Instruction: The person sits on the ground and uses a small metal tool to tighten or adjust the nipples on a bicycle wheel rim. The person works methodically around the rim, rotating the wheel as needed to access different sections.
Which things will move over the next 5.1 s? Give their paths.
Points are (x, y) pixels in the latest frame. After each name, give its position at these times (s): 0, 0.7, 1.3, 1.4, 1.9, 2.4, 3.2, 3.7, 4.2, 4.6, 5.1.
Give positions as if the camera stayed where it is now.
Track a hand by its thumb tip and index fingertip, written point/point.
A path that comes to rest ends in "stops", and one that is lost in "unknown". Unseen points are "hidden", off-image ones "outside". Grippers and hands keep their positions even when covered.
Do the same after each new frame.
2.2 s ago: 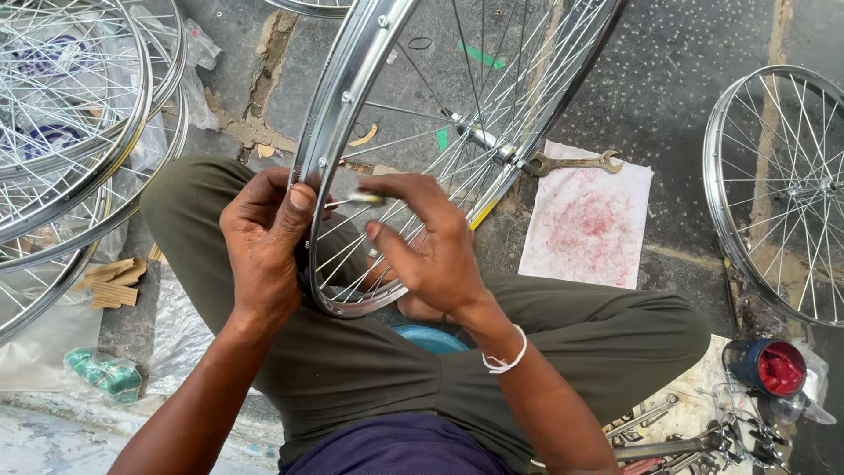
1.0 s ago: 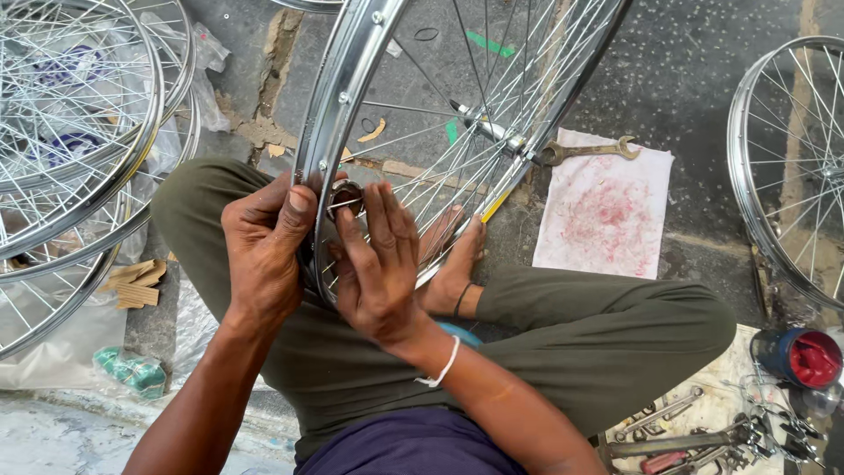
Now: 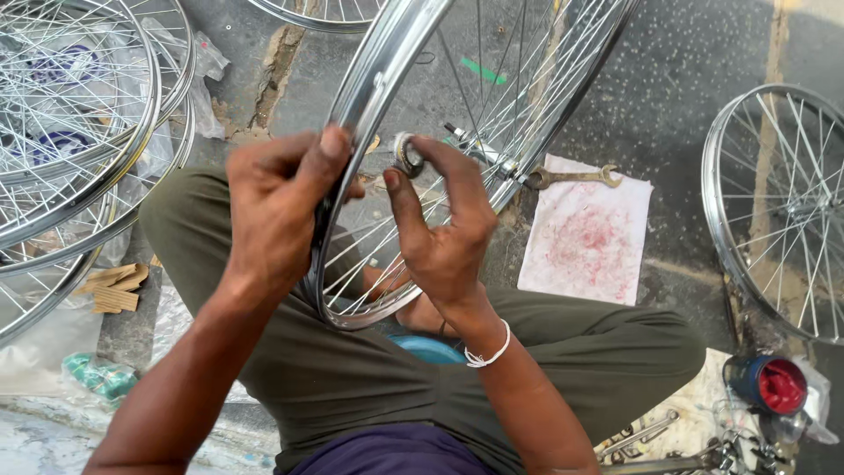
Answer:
small round metal spoke key: (407, 154) (338, 194) (336, 188) (328, 196) (332, 190) (332, 196) (340, 200) (337, 198) (342, 201) (342, 198) (333, 203)
left hand: (334, 131)/(353, 177) (290, 183)/(307, 182) (292, 182)/(311, 176) (288, 177)/(300, 169) (291, 180)/(310, 193) (288, 167)/(298, 164) (305, 182)/(330, 179) (300, 195)/(303, 211) (301, 196)/(311, 188) (318, 199)/(334, 197) (298, 192)/(312, 182)
right hand: (391, 180)/(417, 149) (332, 209)/(357, 181) (334, 200)/(345, 174) (349, 196)/(345, 145) (342, 221)/(345, 202) (332, 208)/(348, 191) (331, 219)/(351, 196) (344, 247)/(343, 186) (336, 213)/(351, 198) (326, 214)/(352, 174) (325, 222)/(347, 201)

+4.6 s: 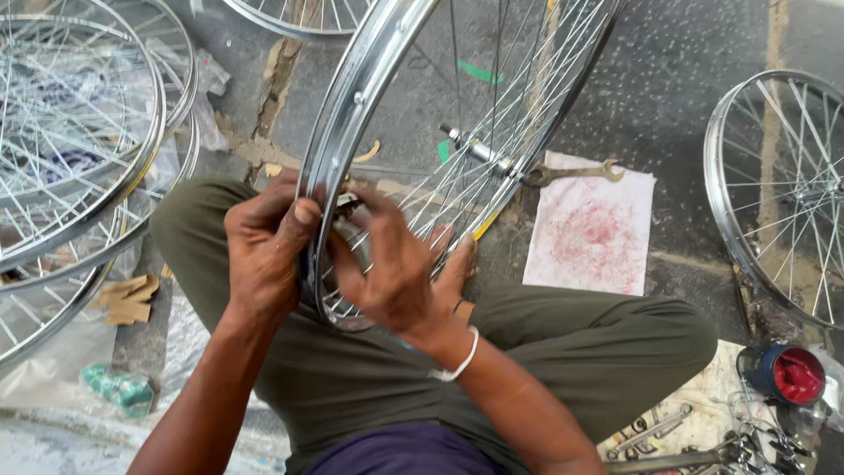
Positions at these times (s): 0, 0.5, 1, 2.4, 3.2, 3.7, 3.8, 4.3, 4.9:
left hand: (321, 205)/(338, 203) (302, 199)/(317, 188) (298, 191)/(308, 192) (302, 198)/(315, 192) (309, 204)/(329, 199) (310, 203)/(325, 193) (306, 204)/(323, 194) (310, 194)/(323, 188) (304, 186)/(316, 194)
right hand: (330, 220)/(355, 180) (330, 227)/(350, 207) (330, 222)/(350, 203) (356, 209)/(360, 199) (350, 233)/(353, 202) (345, 234)/(348, 203) (340, 225)/(343, 194) (344, 228)/(359, 195) (352, 247)/(337, 182)

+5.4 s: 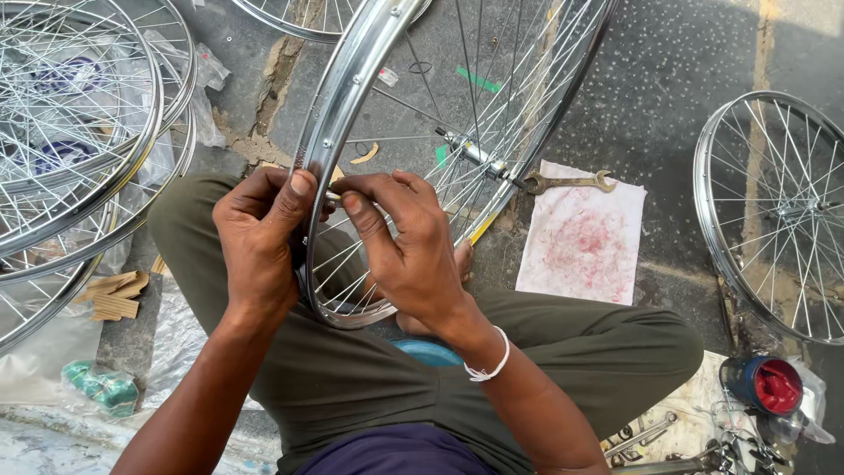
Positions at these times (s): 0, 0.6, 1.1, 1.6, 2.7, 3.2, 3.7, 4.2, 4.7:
small round metal spoke key: (334, 197) (346, 203) (350, 196) (344, 200) (339, 209) (344, 204) (341, 211) (363, 206) (348, 198)
left hand: (300, 176)/(317, 181) (308, 188)/(316, 183) (307, 186)/(317, 189) (306, 183)/(316, 190) (302, 186)/(308, 201) (305, 194)/(330, 185) (310, 194)/(317, 189) (320, 194)/(324, 209) (306, 176)/(315, 174)
right hand: (356, 215)/(350, 194) (340, 214)/(358, 197) (341, 210)/(350, 205) (342, 189)/(348, 183) (344, 230)/(323, 201) (348, 231)/(356, 209) (347, 206)/(344, 187) (361, 238)/(349, 199) (351, 219)/(358, 197)

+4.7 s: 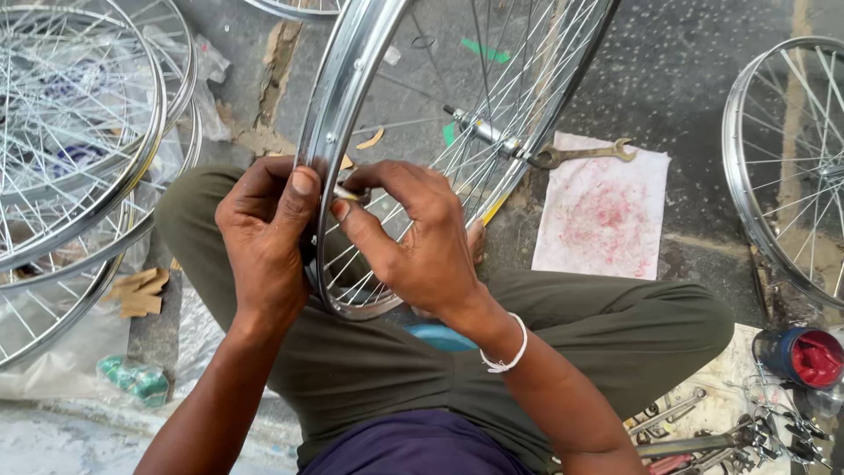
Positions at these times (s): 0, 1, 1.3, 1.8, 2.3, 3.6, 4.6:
chrome spoked bicycle wheel: (484, 129) (497, 147) (502, 143) (499, 135) (499, 136) (499, 147) (497, 138)
small round metal spoke key: (348, 194) (359, 152) (361, 151) (366, 135) (365, 138) (364, 151) (380, 145)
left hand: (304, 173)/(315, 170) (355, 199)/(349, 135) (366, 197)/(342, 139) (358, 188)/(333, 138) (356, 187)/(340, 136) (356, 187)/(333, 136) (371, 187)/(357, 119)
right hand: (352, 215)/(358, 192) (351, 189)/(369, 149) (360, 161)/(381, 142) (363, 154)/(379, 130) (371, 163)/(375, 124) (334, 160)/(369, 138) (359, 173)/(382, 146)

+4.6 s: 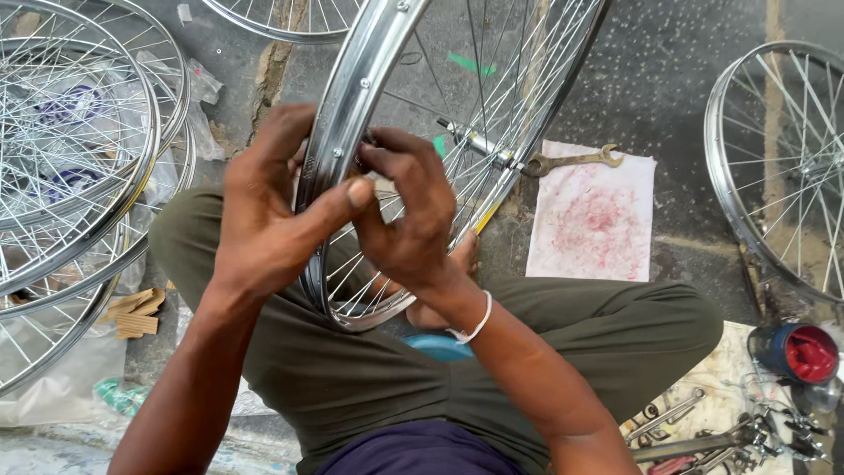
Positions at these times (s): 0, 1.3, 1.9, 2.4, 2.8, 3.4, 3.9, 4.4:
small round metal spoke key: (365, 152) (355, 175) (363, 169) (349, 170) (359, 181) (360, 176) (365, 168) (356, 173)
left hand: (357, 192)/(342, 127) (349, 206)/(324, 156) (352, 218)/(341, 149) (341, 206)/(324, 140) (353, 219)/(346, 169) (358, 214)/(348, 161) (357, 224)/(350, 170) (344, 211)/(329, 165)
right hand: (346, 180)/(367, 152) (353, 196)/(358, 138) (336, 185)/(366, 150) (332, 180)/(359, 152) (364, 211)/(365, 156) (369, 206)/(380, 149) (358, 214)/(359, 184) (339, 184)/(363, 162)

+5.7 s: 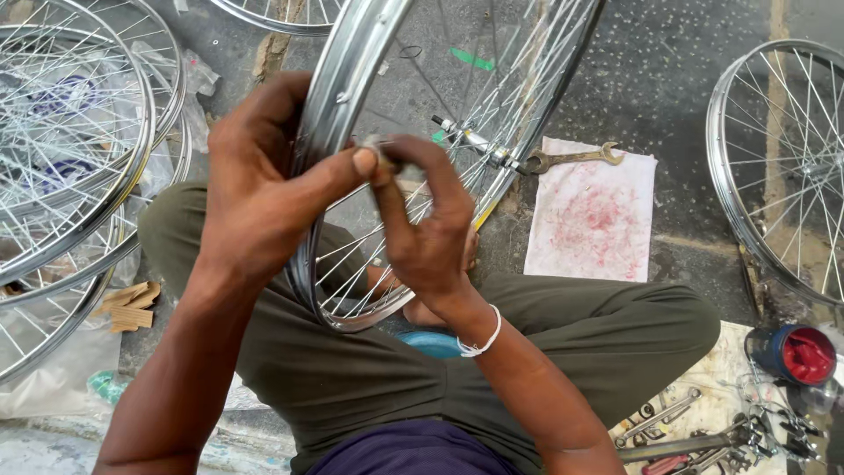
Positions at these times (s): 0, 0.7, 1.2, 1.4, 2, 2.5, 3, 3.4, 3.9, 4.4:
chrome spoked bicycle wheel: (473, 140) (465, 125) (468, 130) (462, 135) (472, 127) (478, 130) (481, 130) (484, 126) (477, 136) (473, 123)
small round metal spoke key: (382, 154) (325, 173) (338, 194) (325, 194) (342, 176) (352, 192) (354, 190) (348, 187) (343, 198) (351, 180)
left hand: (363, 162)/(342, 110) (311, 224)/(276, 171) (326, 236)/(289, 185) (334, 242)/(315, 178) (346, 242)/(333, 185) (344, 233)/(316, 165) (351, 230)/(332, 178) (336, 225)/(302, 177) (338, 236)/(318, 181) (346, 225)/(327, 197)
right hand: (379, 177)/(391, 151) (325, 191)/(327, 166) (345, 200)/(351, 177) (320, 206)/(329, 177) (337, 209)/(353, 179) (326, 200)/(356, 172) (351, 212)/(366, 175) (324, 198)/(353, 171) (332, 203)/(355, 187) (353, 216)/(346, 174)

